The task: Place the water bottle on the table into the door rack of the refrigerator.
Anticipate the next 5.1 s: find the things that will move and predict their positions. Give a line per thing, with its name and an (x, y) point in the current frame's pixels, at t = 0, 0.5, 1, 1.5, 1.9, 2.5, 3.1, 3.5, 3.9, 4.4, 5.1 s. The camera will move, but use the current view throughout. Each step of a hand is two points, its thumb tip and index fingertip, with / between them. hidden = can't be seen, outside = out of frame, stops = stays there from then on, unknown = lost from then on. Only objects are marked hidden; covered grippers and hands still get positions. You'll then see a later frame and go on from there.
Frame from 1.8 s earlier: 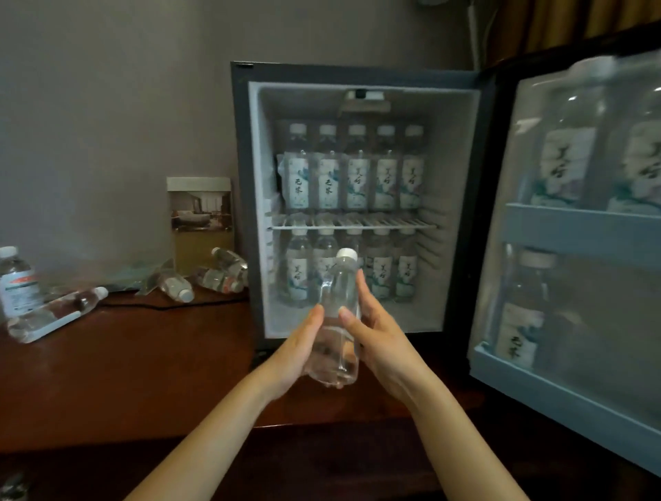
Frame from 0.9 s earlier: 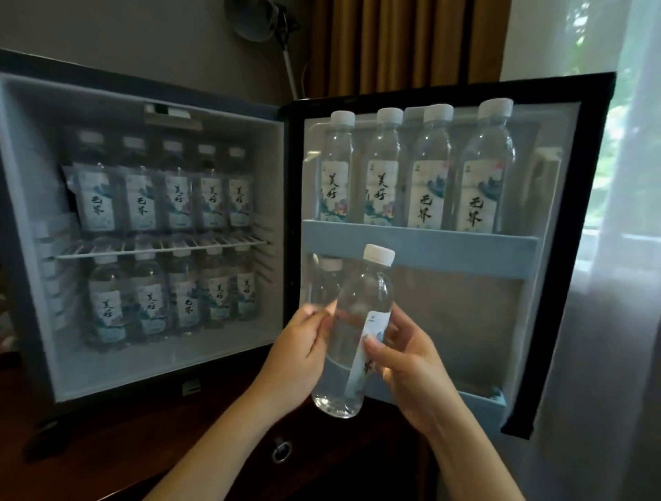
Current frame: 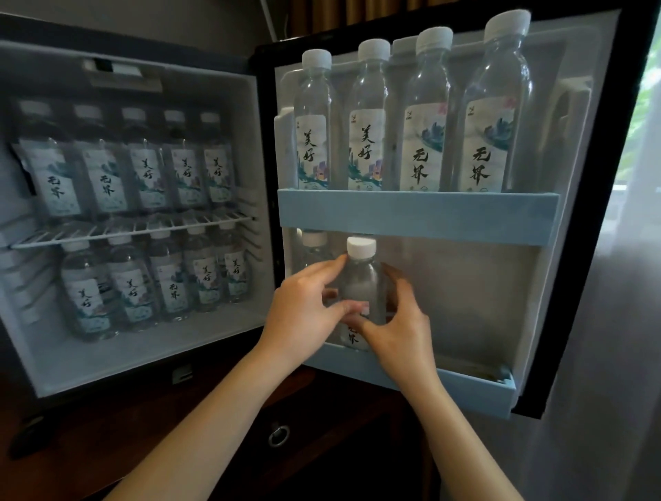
clear water bottle with white cap: outside outside outside outside outside outside outside outside outside (103, 351) (395, 284)
left hand: (366, 304)/(350, 247) (344, 294)/(342, 258) (317, 309)/(328, 282) (240, 329)/(250, 306) outside outside outside outside outside (145, 365)/(113, 327) (433, 323)/(394, 267)
right hand: (338, 314)/(376, 263) (351, 320)/(382, 262) (337, 325)/(381, 266) (307, 298)/(337, 272) (28, 392)/(38, 384) outside outside outside outside (100, 355)/(124, 322) (392, 310)/(400, 255)

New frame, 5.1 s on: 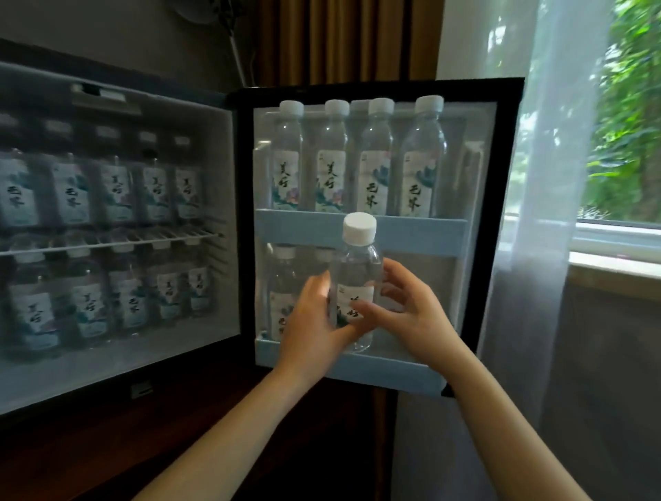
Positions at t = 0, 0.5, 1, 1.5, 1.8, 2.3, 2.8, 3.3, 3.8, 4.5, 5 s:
clear water bottle with white cap: (355, 284) (370, 303) (365, 305) (365, 305) (365, 299) stops
left hand: (384, 313)/(354, 273) (381, 326)/(352, 277) (368, 336)/(341, 285) (344, 336)/(334, 287) (332, 338)/(318, 286) (172, 346)/(168, 316) outside outside outside outside outside
right hand: (353, 306)/(359, 264) (366, 324)/(375, 291) (361, 317)/(379, 284) (355, 324)/(382, 276) (351, 330)/(386, 274) (202, 312)/(203, 305) outside outside outside outside outside

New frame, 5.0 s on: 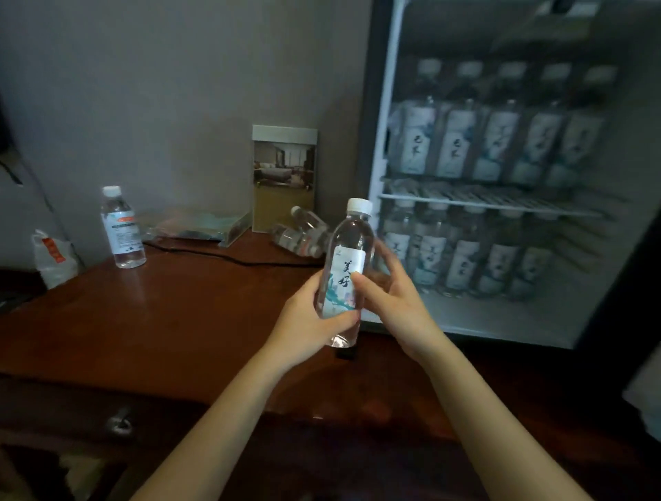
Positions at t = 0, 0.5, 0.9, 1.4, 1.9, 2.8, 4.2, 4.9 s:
clear water bottle with white cap: (346, 274) outside outside hidden outside hidden hidden hidden
left hand: (359, 316)/(352, 275) outside outside unknown
right hand: (352, 277)/(367, 238) outside outside unknown

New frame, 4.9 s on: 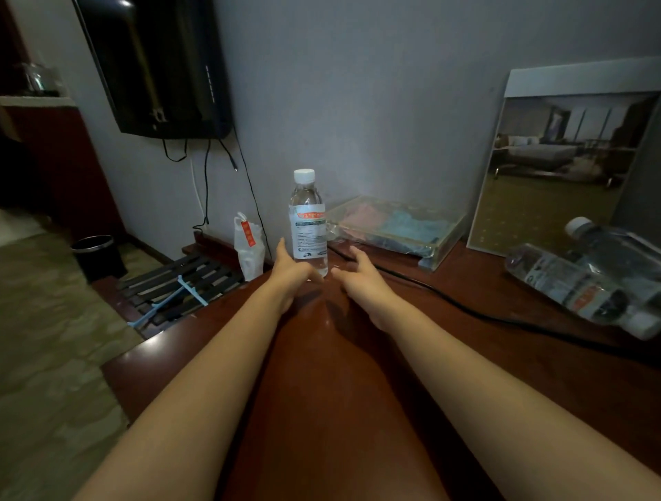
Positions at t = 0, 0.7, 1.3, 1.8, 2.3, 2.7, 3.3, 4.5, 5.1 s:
clear water bottle with white cap: (308, 225) (358, 259) (613, 399) hidden hidden hidden hidden hidden hidden
left hand: (319, 284)/(284, 239) (371, 314)/(354, 274) (598, 500)/(538, 323) unknown
right hand: (327, 267)/(350, 244) (331, 285)/(360, 258) (540, 404)/(553, 305) unknown

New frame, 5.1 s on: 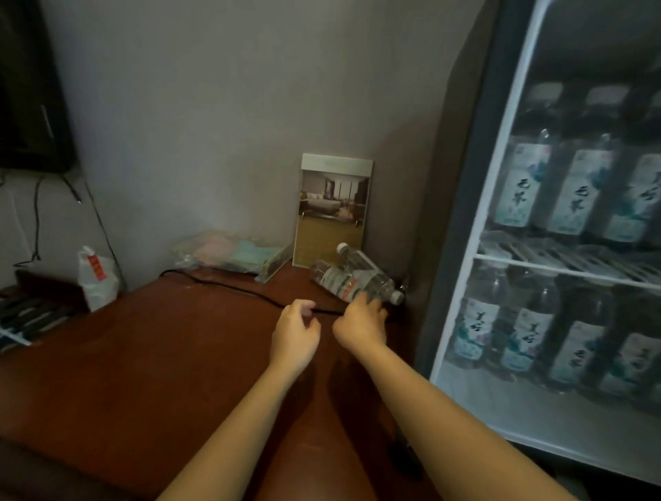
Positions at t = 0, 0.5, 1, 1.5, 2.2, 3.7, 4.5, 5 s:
clear water bottle with white cap: (362, 264) (362, 268) (339, 299) (306, 319) (315, 314) outside outside outside
left hand: (314, 318)/(316, 305) (304, 310)/(301, 302) (307, 313)/(303, 308) (306, 299)/(306, 302) (315, 308)/(311, 280) outside outside (608, 264)/(622, 256)
right hand: (341, 318)/(365, 290) (355, 284)/(393, 273) (324, 304)/(347, 308) (304, 349)/(330, 323) (282, 362)/(332, 313) outside outside outside

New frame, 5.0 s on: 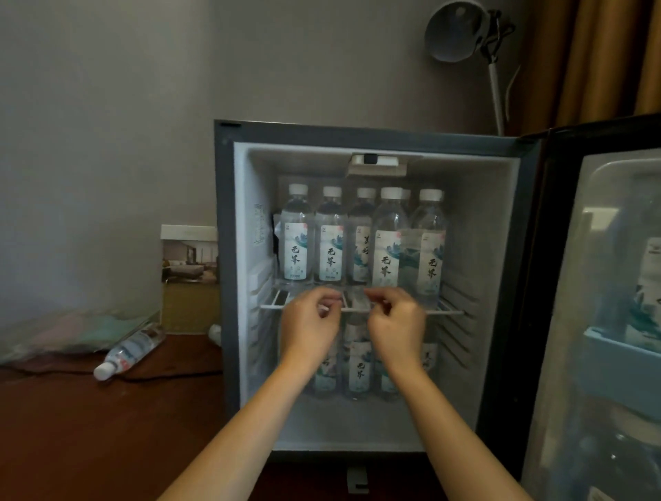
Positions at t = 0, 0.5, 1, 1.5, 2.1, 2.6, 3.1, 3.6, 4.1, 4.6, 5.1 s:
clear water bottle with white cap: (131, 350) (131, 350) (131, 350) (113, 350) (103, 359) (127, 386) (286, 327) (348, 246) (349, 243) (353, 250) (353, 250)
left hand: (337, 301)/(342, 295) (108, 386)/(115, 378) (102, 387)/(84, 379) (109, 358)/(109, 372) (88, 327)/(88, 353) (123, 353)/(127, 322) (278, 300)/(275, 254) (351, 249)/(333, 200) (361, 283)/(330, 232) (351, 301)/(326, 254) (153, 418)/(169, 390)
right hand: (380, 307)/(366, 290) (163, 394)/(140, 403) (137, 382)/(144, 365) (124, 379)/(141, 347) (120, 387)/(138, 365) (122, 384)/(131, 359) (286, 324)/(292, 287) (351, 250)/(367, 222) (370, 271)/(364, 247) (371, 299)/(363, 279) (213, 424)/(213, 428)

